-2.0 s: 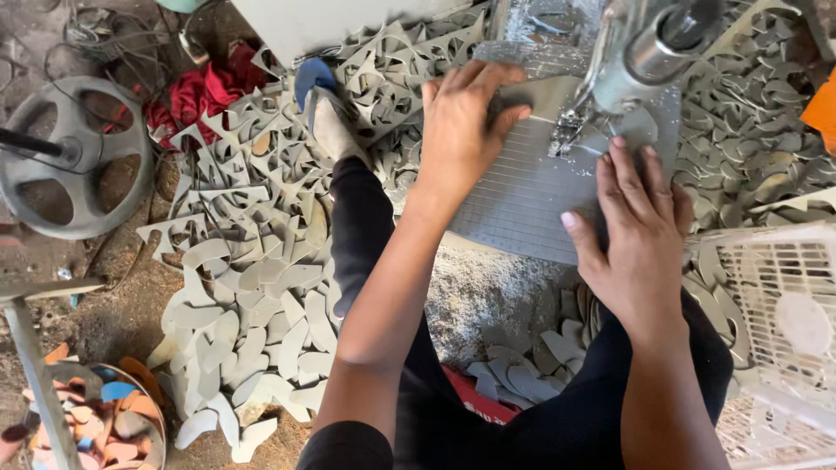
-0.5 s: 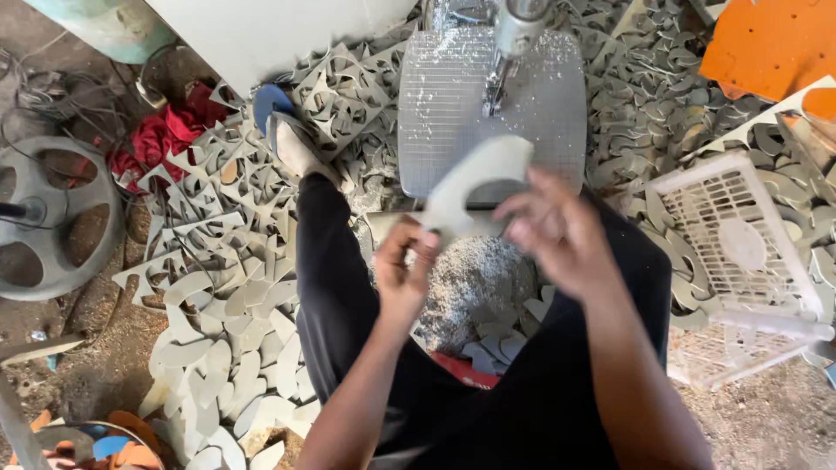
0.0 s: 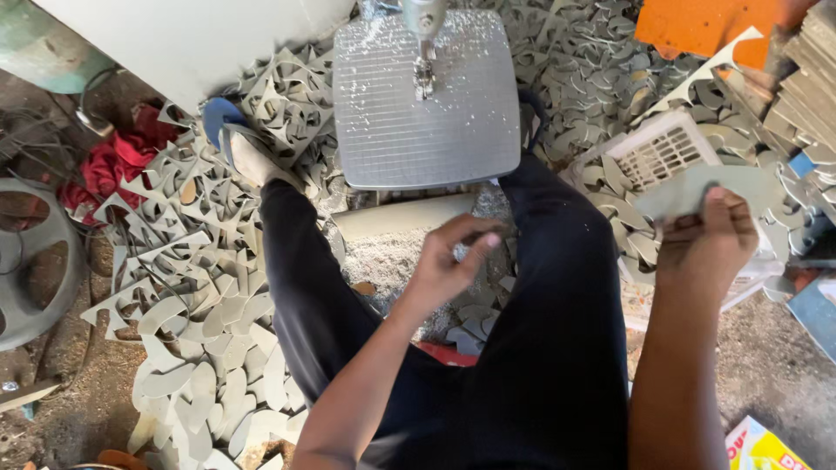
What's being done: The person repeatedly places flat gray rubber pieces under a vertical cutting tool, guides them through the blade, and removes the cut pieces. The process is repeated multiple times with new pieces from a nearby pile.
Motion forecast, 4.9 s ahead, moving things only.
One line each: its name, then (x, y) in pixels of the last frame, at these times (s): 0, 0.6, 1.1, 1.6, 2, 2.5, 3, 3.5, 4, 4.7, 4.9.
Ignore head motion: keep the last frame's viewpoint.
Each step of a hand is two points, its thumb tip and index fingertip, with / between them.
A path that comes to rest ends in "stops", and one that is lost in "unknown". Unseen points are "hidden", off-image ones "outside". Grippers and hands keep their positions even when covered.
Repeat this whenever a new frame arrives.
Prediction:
flat curved gray rubber piece: hidden hidden hidden (389, 214) (370, 126) (384, 104) (421, 118) (383, 104) (379, 95) (378, 88) (376, 88)
left hand: (502, 238)/(506, 224) (468, 203)/(467, 183) (417, 171)/(402, 125) (332, 146)/(320, 121) (341, 96)/(328, 84) (343, 97)/(326, 86) (413, 164)/(397, 103) (362, 112)/(341, 87) (367, 111)/(338, 73) (374, 108)/(334, 66) (373, 108)/(333, 65)
right hand: (711, 192)/(707, 192) (387, 226)/(398, 233) (358, 228)/(360, 224) (398, 227)/(381, 217) (400, 134)/(395, 90) (424, 126)/(423, 81) (408, 161)/(429, 125) (408, 132)/(397, 78) (413, 129)/(407, 89) (409, 121)/(404, 81) (407, 121)/(404, 81)

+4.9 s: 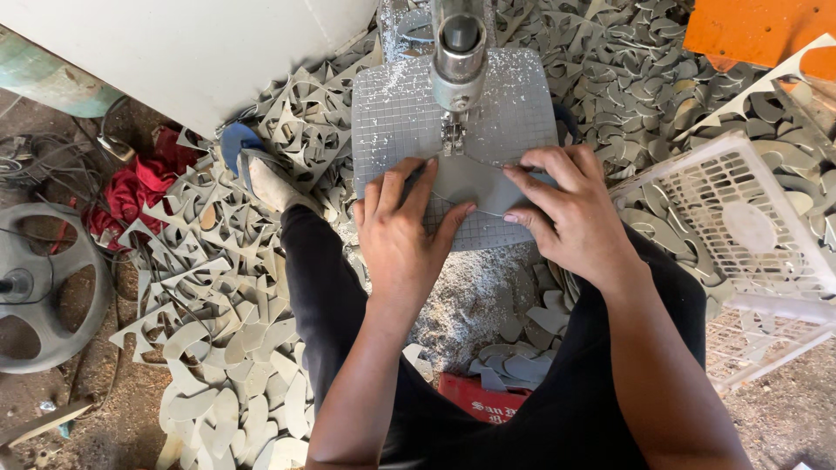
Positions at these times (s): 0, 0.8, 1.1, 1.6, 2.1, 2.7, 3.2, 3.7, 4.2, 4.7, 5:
flat curved gray rubber piece: (475, 184) (463, 189) (456, 191) (447, 189) (442, 183) (434, 177) (433, 176) (429, 171) (434, 170) (440, 168) (440, 167)
left hand: (472, 210)/(430, 163) (461, 216)/(417, 169) (445, 213)/(406, 168) (452, 217)/(403, 171) (456, 209)/(397, 157) (441, 200)/(392, 141) (434, 194)/(393, 130) (425, 185)/(392, 121) (423, 181)/(398, 117) (423, 176)/(408, 110) (419, 176)/(399, 122)
right hand: (506, 217)/(507, 175) (498, 222)/(499, 178) (488, 225)/(494, 182) (480, 224)/(488, 181) (469, 221)/(483, 178) (454, 215)/(472, 172) (445, 211)/(470, 175) (436, 208)/(460, 172) (434, 203)/(462, 169) (430, 200)/(462, 175) (428, 199)/(460, 173)

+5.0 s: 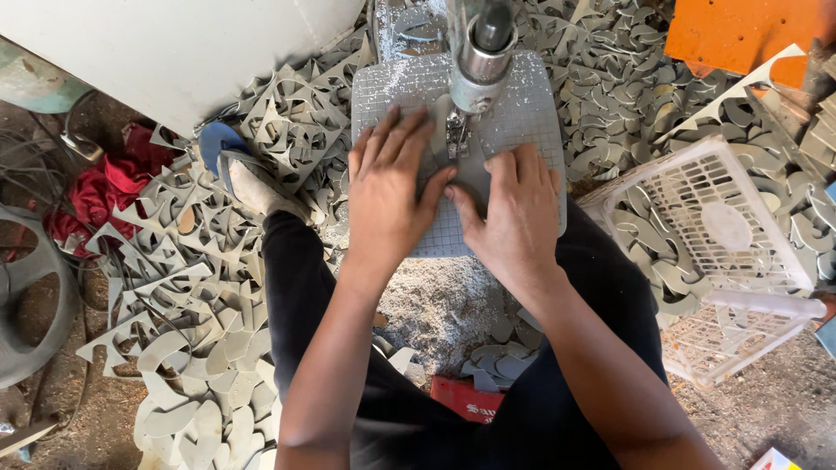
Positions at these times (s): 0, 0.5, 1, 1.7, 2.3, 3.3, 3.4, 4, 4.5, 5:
flat curved gray rubber piece: (468, 161) (462, 167) (466, 167) (466, 166) (463, 159) (461, 151) (462, 151) (469, 144) (475, 136) (475, 133)
left hand: (448, 170)/(428, 116) (459, 195)/(434, 130) (471, 194)/(433, 127) (459, 185)/(441, 118) (451, 176)/(439, 113) (446, 150)/(435, 109) (446, 150)/(435, 112) (459, 190)/(440, 140) (452, 178)/(439, 131) (449, 166)/(434, 125)
right hand: (454, 193)/(488, 167) (481, 248)/(488, 181) (489, 236)/(493, 163) (475, 240)/(497, 120) (454, 227)/(499, 122) (426, 204)/(508, 129) (426, 203)/(506, 139) (475, 221)/(509, 145) (484, 219)/(510, 151) (499, 228)/(511, 156)

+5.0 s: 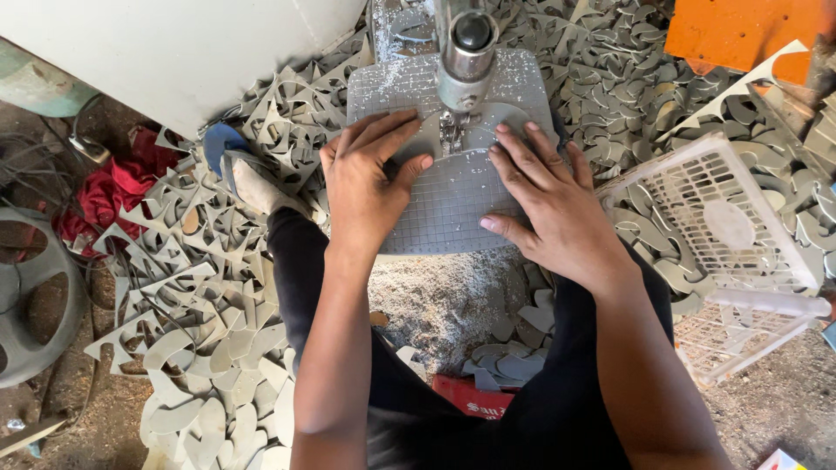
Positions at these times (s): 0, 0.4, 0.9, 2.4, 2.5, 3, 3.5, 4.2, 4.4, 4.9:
flat curved gray rubber piece: (458, 129) (451, 123) (448, 97) (528, 291) (529, 293) hidden hidden hidden hidden hidden
flat curved gray rubber piece: hidden hidden hidden hidden hidden hidden hidden (473, 327) (486, 255) (467, 212)
left hand: (432, 163)/(416, 121) (431, 147)/(411, 112) (432, 114)/(404, 81) (568, 356)/(571, 336) (557, 350)/(557, 343) (526, 319)/(529, 293) (448, 249)/(446, 241) (433, 234)/(429, 221) (457, 252)/(447, 221) (407, 189)/(391, 168)
right hand: (484, 226)/(496, 153) (486, 228)/(495, 164) (469, 207)/(490, 135) (544, 311)/(547, 298) (555, 304)/(557, 293) (648, 260)/(649, 264) (460, 309)/(463, 292) (475, 348)/(471, 317) (486, 281)/(489, 238) (504, 266)/(510, 189)

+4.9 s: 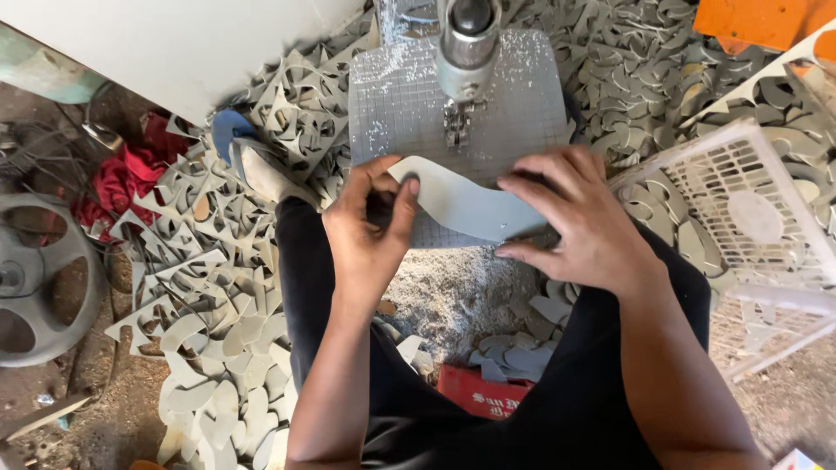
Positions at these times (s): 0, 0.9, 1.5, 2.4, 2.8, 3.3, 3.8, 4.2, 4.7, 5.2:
flat curved gray rubber piece: (468, 205) (504, 240) (483, 192) (484, 178) (481, 176) (477, 175) (471, 172) (472, 168) (468, 165) (468, 160)
left hand: (412, 183)/(397, 164) (484, 310)/(493, 240) (456, 220)/(428, 171) (470, 209)/(428, 160) (468, 206)/(429, 160) (463, 204)/(433, 155) (481, 210)/(424, 145) (485, 198)/(423, 137) (475, 191)/(422, 127) (472, 187)/(428, 118)
right hand: (502, 256)/(508, 184) (467, 329)/(478, 216) (512, 230)/(517, 179) (515, 216)/(516, 167) (512, 213)/(518, 164) (508, 210)/(524, 167) (496, 209)/(518, 168) (487, 205)/(516, 168) (482, 203)/(515, 167) (481, 202)/(512, 170)

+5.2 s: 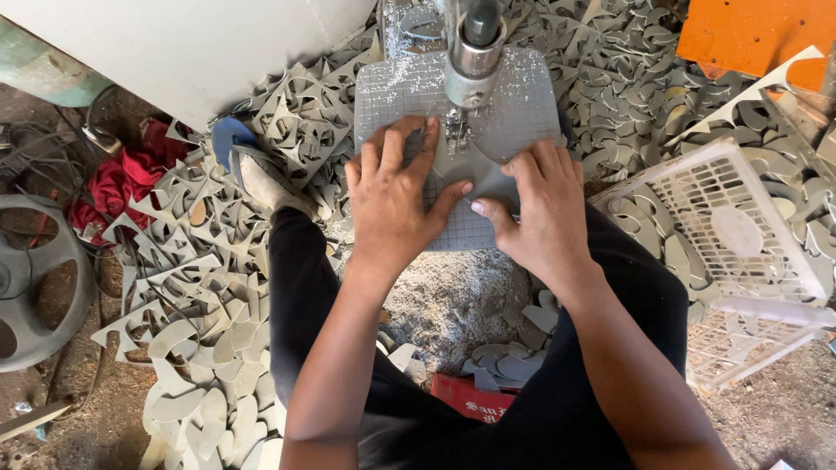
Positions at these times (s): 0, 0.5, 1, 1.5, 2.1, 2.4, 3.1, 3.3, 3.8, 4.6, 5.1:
flat curved gray rubber piece: (466, 166) (468, 163) (472, 161) (469, 164) (466, 159) (465, 159) (461, 161) (464, 164) (461, 160) (457, 155) (459, 141)
left hand: (470, 191)/(430, 125) (466, 182)/(432, 117) (463, 176)/(433, 145) (455, 180)/(438, 145) (446, 170)/(435, 140) (445, 164)/(438, 135) (451, 152)/(429, 112) (493, 222)/(423, 143) (481, 206)/(431, 141) (454, 195)/(429, 139) (443, 185)/(427, 133)
right hand: (478, 206)/(508, 176) (473, 201)/(504, 171) (465, 196)/(502, 175) (458, 190)/(494, 178) (451, 186)/(487, 175) (449, 183)/(485, 173) (489, 172)/(499, 164) (514, 165)/(507, 121) (498, 164)/(490, 120) (499, 163)/(494, 122) (499, 164)/(496, 123)

